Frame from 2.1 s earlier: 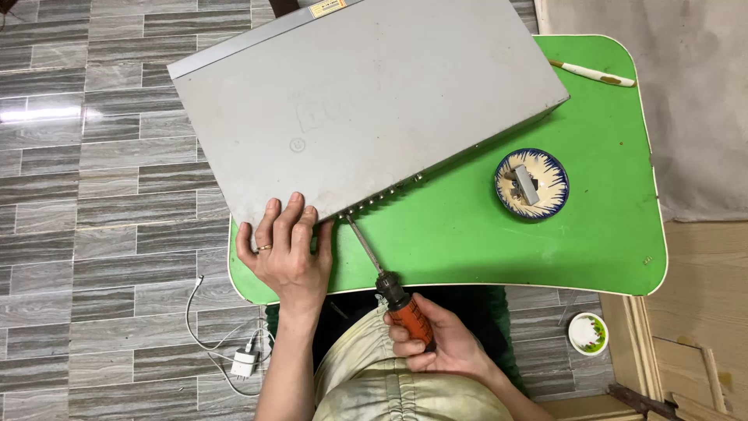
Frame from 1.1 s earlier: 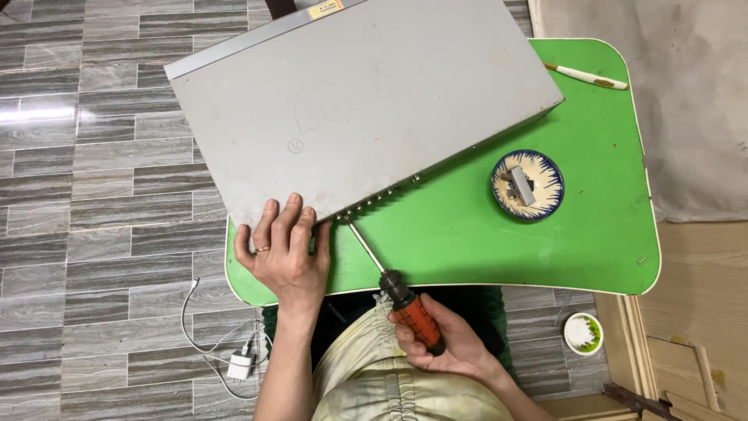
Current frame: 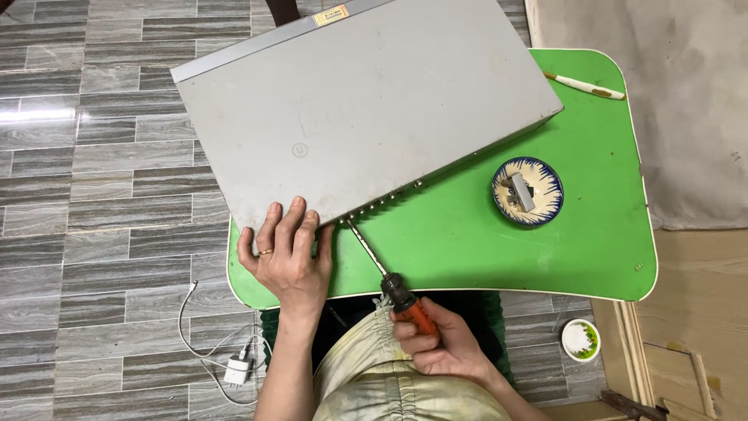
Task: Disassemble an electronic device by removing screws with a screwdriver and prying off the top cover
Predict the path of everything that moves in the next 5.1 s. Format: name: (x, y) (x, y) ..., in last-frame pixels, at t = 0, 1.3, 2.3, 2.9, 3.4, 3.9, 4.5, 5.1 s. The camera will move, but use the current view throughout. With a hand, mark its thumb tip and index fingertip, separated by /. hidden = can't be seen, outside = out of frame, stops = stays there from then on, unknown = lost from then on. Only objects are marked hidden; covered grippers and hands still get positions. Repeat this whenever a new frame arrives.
screwdriver with orange and black handle: (397, 291) (419, 299) (412, 286) stops
right hand: (425, 301)/(396, 316) (433, 336)/(429, 331) (423, 324)/(424, 290) (422, 324)/(422, 291) stops

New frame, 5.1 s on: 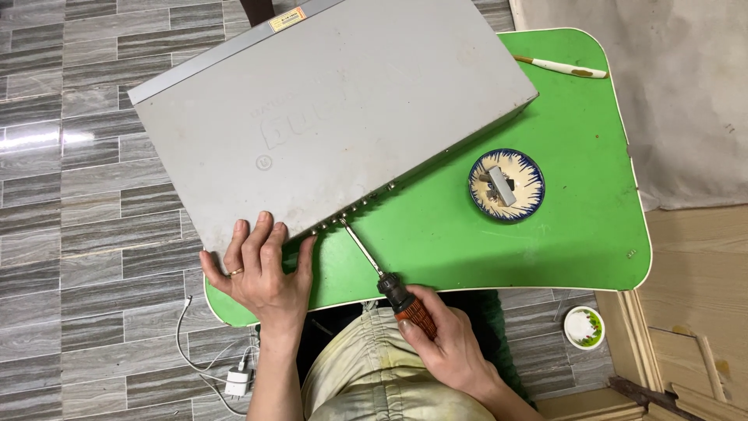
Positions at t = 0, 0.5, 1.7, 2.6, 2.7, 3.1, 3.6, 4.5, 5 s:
right hand: (406, 327)/(404, 293) (406, 326)/(403, 294) (407, 327)/(403, 293) (404, 325)/(402, 294) (406, 326)/(403, 294) (406, 324)/(404, 294) (407, 326)/(403, 294) (401, 332)/(417, 300) (426, 290)/(390, 313)

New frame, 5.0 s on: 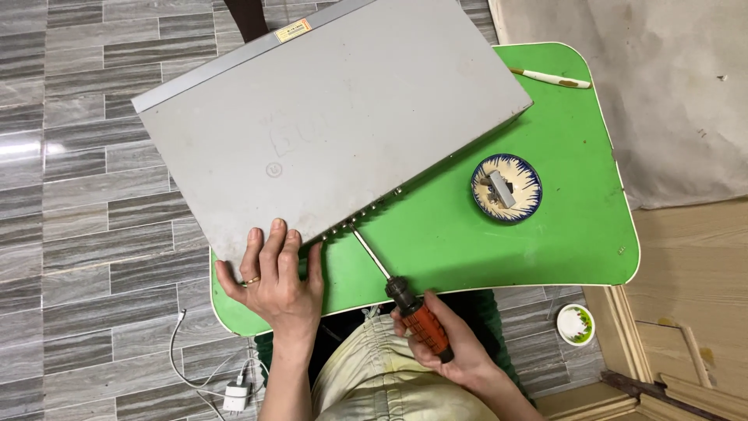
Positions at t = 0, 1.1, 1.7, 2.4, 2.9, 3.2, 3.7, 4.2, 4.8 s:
screwdriver with orange and black handle: (401, 294) (405, 289) (396, 294) (417, 290) (409, 282) stops
left hand: (314, 240)/(297, 233) (312, 240)/(297, 235) (308, 241)/(295, 234) (345, 237)/(323, 193) (334, 228)/(328, 189) stops
right hand: (431, 293)/(396, 317) (413, 329)/(422, 295) (419, 326)/(400, 312) (430, 326)/(433, 292) (422, 314)/(424, 283) (419, 312)/(421, 281) stops

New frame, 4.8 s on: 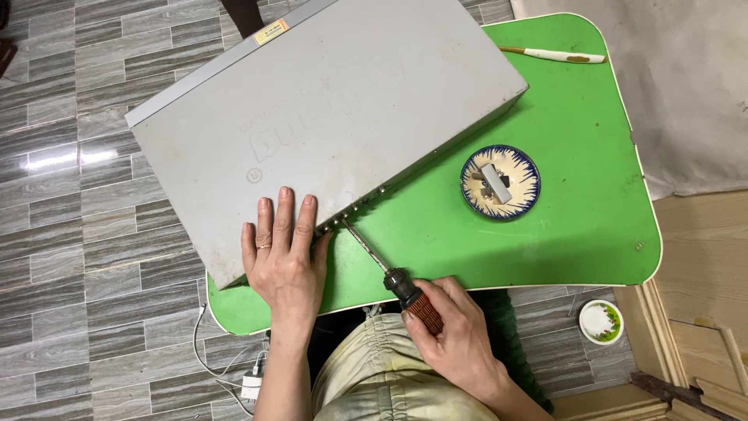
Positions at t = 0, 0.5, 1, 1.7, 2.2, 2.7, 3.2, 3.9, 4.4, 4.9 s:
screwdriver with orange and black handle: (397, 282) (398, 282) (398, 281) (390, 286) (393, 287) (394, 284) (436, 282) (413, 275) stops
left hand: (325, 232)/(311, 195) (326, 231)/(312, 195) (326, 231)/(310, 194) (326, 228)/(313, 192) (326, 226)/(313, 193) (327, 222)/(314, 191) (344, 228)/(306, 199) stops
right hand: (410, 318)/(414, 284) (412, 316)/(415, 283) (416, 314)/(416, 283) (410, 314)/(407, 296) (417, 299)/(392, 285) (424, 293)/(392, 289) (444, 324)/(451, 281) (420, 315)/(430, 276) stops

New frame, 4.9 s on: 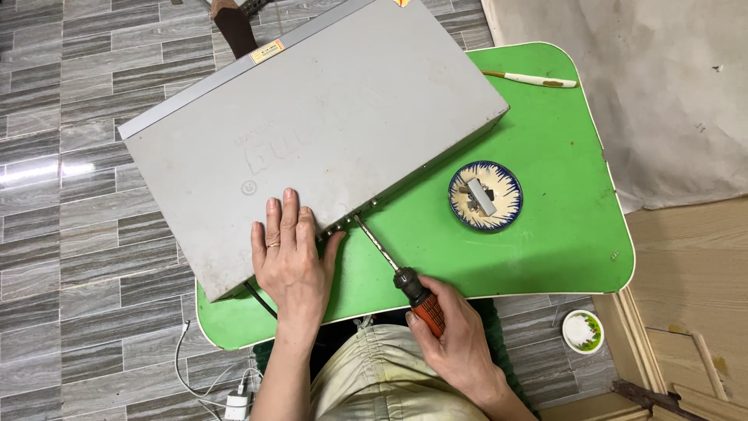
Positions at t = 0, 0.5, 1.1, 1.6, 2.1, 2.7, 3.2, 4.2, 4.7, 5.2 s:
screwdriver with orange and black handle: (407, 282) (405, 285) (402, 287) (404, 287) (422, 287) (415, 281) stops
right hand: (416, 319)/(423, 281) (418, 315)/(410, 283) (434, 305)/(396, 300) (435, 298)/(399, 300) (433, 323)/(433, 284) (422, 312)/(428, 277) stops

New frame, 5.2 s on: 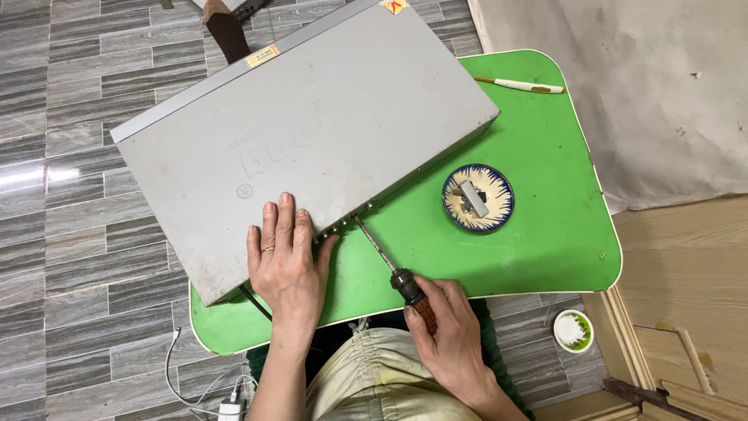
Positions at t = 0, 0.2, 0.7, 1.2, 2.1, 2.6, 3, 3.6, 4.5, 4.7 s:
screwdriver with orange and black handle: (403, 282) (403, 282) (403, 282) (409, 279) (406, 285) (414, 295) (418, 288) (412, 281) (415, 277) (417, 276)
right hand: (411, 311)/(415, 278) (411, 308)/(415, 278) (421, 296)/(413, 282) (412, 313)/(425, 282) (411, 318)/(417, 290) (437, 305)/(408, 311) (426, 319)/(431, 293) (418, 311)/(420, 283) (424, 305)/(431, 278) (434, 296)/(430, 279)

